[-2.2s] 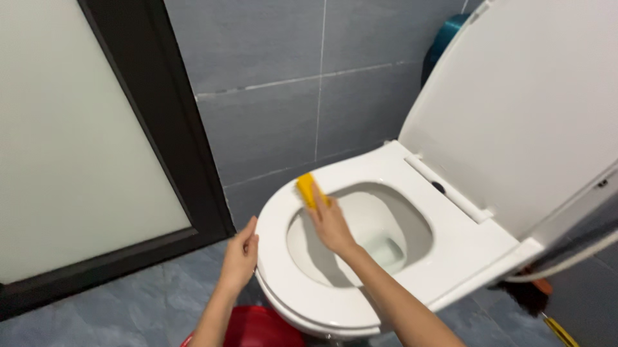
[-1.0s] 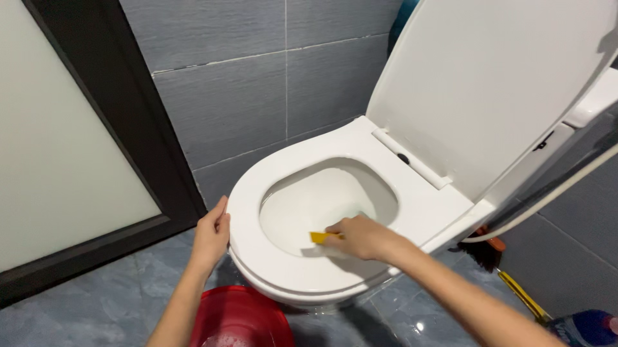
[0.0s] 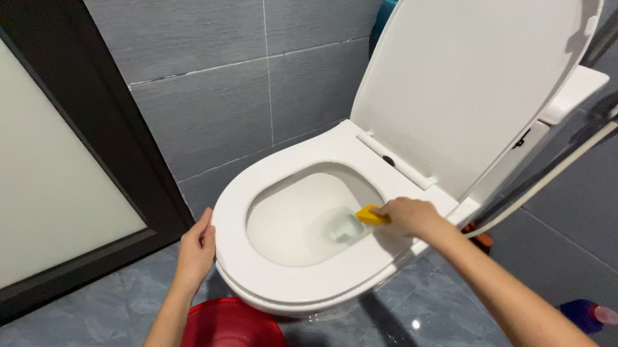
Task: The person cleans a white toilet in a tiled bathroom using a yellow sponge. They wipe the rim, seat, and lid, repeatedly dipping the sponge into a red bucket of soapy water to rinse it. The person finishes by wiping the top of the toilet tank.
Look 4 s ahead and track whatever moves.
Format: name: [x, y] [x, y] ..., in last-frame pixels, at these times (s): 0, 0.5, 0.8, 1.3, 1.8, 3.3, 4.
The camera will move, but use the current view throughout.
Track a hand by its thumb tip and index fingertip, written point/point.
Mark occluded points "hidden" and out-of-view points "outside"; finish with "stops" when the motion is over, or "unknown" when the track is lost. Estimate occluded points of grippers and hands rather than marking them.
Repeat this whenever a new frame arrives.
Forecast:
yellow scrub brush: [373, 216] [396, 215] [353, 262] [299, 313] [286, 329] [528, 29] outside
white toilet seat: [323, 216] [323, 216] [323, 216] [323, 216] [324, 216] [419, 77] [445, 70]
left hand: [213, 229]/[209, 212] [213, 228]/[209, 210] [216, 229]/[211, 211] [217, 226]/[211, 210] [188, 222]/[195, 214] outside [422, 62]/[426, 60]
right hand: [381, 227]/[372, 210] [394, 235]/[396, 207] [355, 288]/[351, 252] [320, 317]/[313, 289] [304, 314]/[299, 306] [501, 60]/[556, 14] [573, 18]/outside

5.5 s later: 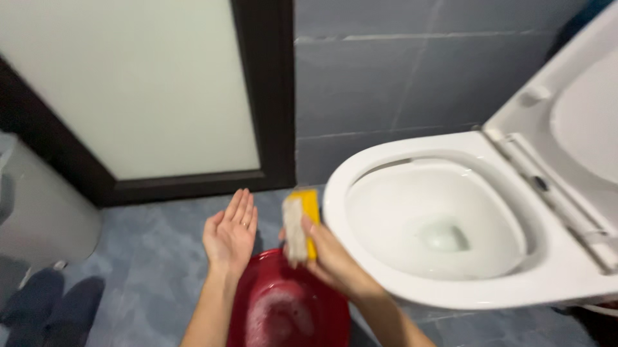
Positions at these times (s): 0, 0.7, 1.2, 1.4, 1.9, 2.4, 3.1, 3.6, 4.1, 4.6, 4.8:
yellow scrub brush: [301, 226] [296, 297] outside [269, 346] [584, 152] outside outside outside outside [610, 184] [584, 169]
left hand: [221, 211]/[241, 190] [232, 308]/[244, 296] [221, 306]/[236, 293] [215, 289]/[236, 271] [369, 163]/[396, 146] outside outside [585, 130]/[579, 129] [577, 136]/[567, 134] [551, 133]/[542, 133] [547, 130]/[537, 137]
right hand: [309, 218]/[288, 224] [301, 314]/[305, 290] outside outside [582, 175]/[585, 164] outside outside outside outside outside/[606, 182] [595, 206]/[587, 163]

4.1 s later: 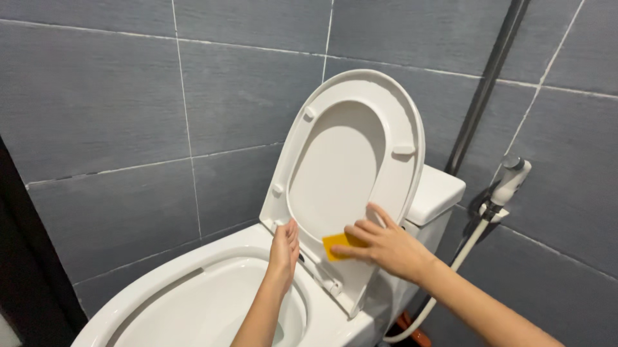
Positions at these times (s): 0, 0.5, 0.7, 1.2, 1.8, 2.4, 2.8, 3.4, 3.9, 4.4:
yellow scrub brush: [341, 247] [308, 255] [297, 248] [301, 257] [321, 276] [321, 259] [297, 253] [267, 224] [256, 191] [260, 178]
left hand: [285, 225]/[292, 221] [274, 226]/[281, 224] [276, 223]/[284, 226] [287, 219]/[296, 219] [283, 221]/[293, 219] [281, 226]/[289, 222] [270, 223]/[283, 220] [230, 214]/[243, 213] [223, 209]/[239, 209] [223, 205]/[240, 205]
right hand: [363, 255]/[332, 250] [327, 271]/[305, 255] [313, 271]/[295, 243] [321, 283]/[298, 255] [344, 301]/[316, 272] [347, 285]/[315, 260] [318, 272]/[293, 250] [277, 241]/[266, 220] [271, 202]/[252, 186] [268, 184]/[258, 178]

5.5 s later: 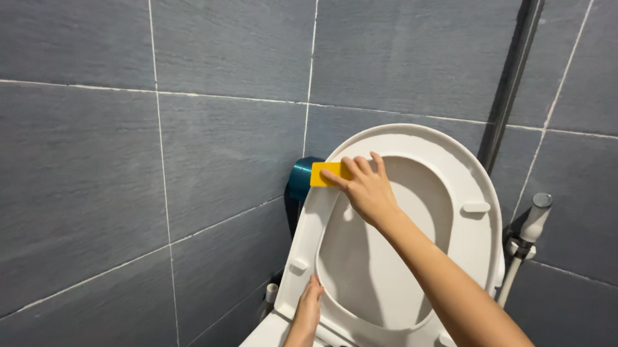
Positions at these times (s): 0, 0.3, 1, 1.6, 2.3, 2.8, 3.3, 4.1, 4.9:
yellow scrub brush: [329, 174] [356, 144] [366, 128] [391, 123] [411, 124] [416, 130] [407, 133] [348, 138] [402, 143]
left hand: [316, 283]/[320, 276] [300, 277]/[306, 282] [321, 148]/[328, 160] [328, 138]/[332, 153] [330, 141]/[337, 153] [329, 158]/[339, 165] [338, 147]/[348, 170] [317, 151]/[328, 161] [327, 146]/[340, 155]
right hand: [349, 185]/[325, 171] [373, 161]/[352, 143] [385, 147]/[361, 121] [416, 141]/[389, 113] [428, 147]/[410, 116] [431, 153]/[413, 122] [435, 153]/[404, 124] [372, 149]/[343, 129] [422, 163]/[403, 134]

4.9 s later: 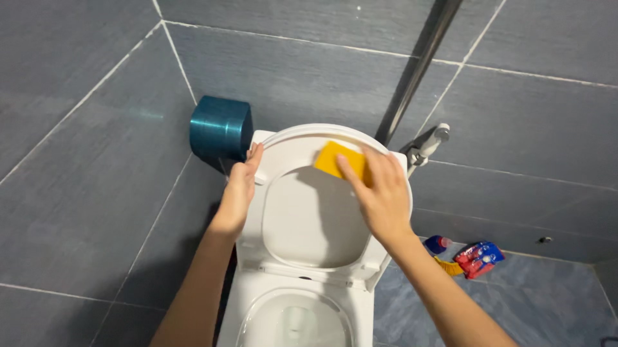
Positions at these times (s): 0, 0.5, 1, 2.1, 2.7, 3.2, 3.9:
yellow scrub brush: [340, 162] [332, 160] [377, 186] [407, 234] [388, 187] [313, 166] [280, 176]
left hand: [247, 163]/[262, 145] [246, 164]/[260, 146] [251, 161]/[262, 146] [255, 165]/[256, 144] [254, 167]/[256, 150] [237, 166]/[257, 150] [216, 174]/[239, 163]
right hand: [362, 184]/[341, 158] [357, 184]/[336, 154] [395, 210]/[379, 180] [425, 260]/[400, 230] [408, 211]/[382, 185] [337, 182]/[303, 166] [308, 181]/[270, 182]

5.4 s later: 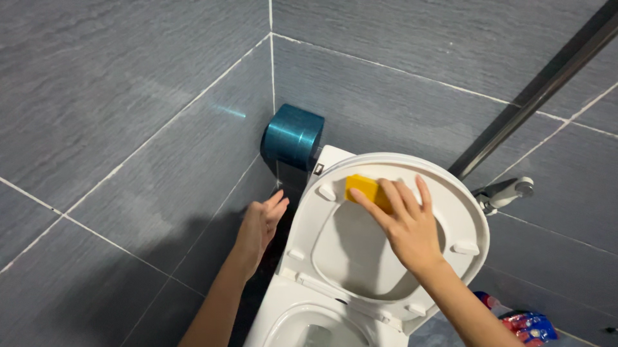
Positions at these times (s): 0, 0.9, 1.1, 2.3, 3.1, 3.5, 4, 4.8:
yellow scrub brush: [366, 192] [307, 230] [295, 246] [324, 218] [319, 223] [305, 248] [369, 203] [387, 199]
left hand: [260, 202]/[277, 195] [258, 219]/[278, 206] [287, 206]/[306, 204] [304, 190]/[313, 177] [304, 186]/[318, 175] [303, 188]/[319, 176] [316, 187]/[328, 173] [333, 180]/[342, 173]
right hand: [389, 212]/[354, 191] [326, 247]/[300, 233] [311, 269]/[294, 252] [343, 240]/[320, 214] [336, 250]/[316, 223] [323, 270]/[304, 246] [387, 230]/[360, 200] [409, 220]/[379, 197]

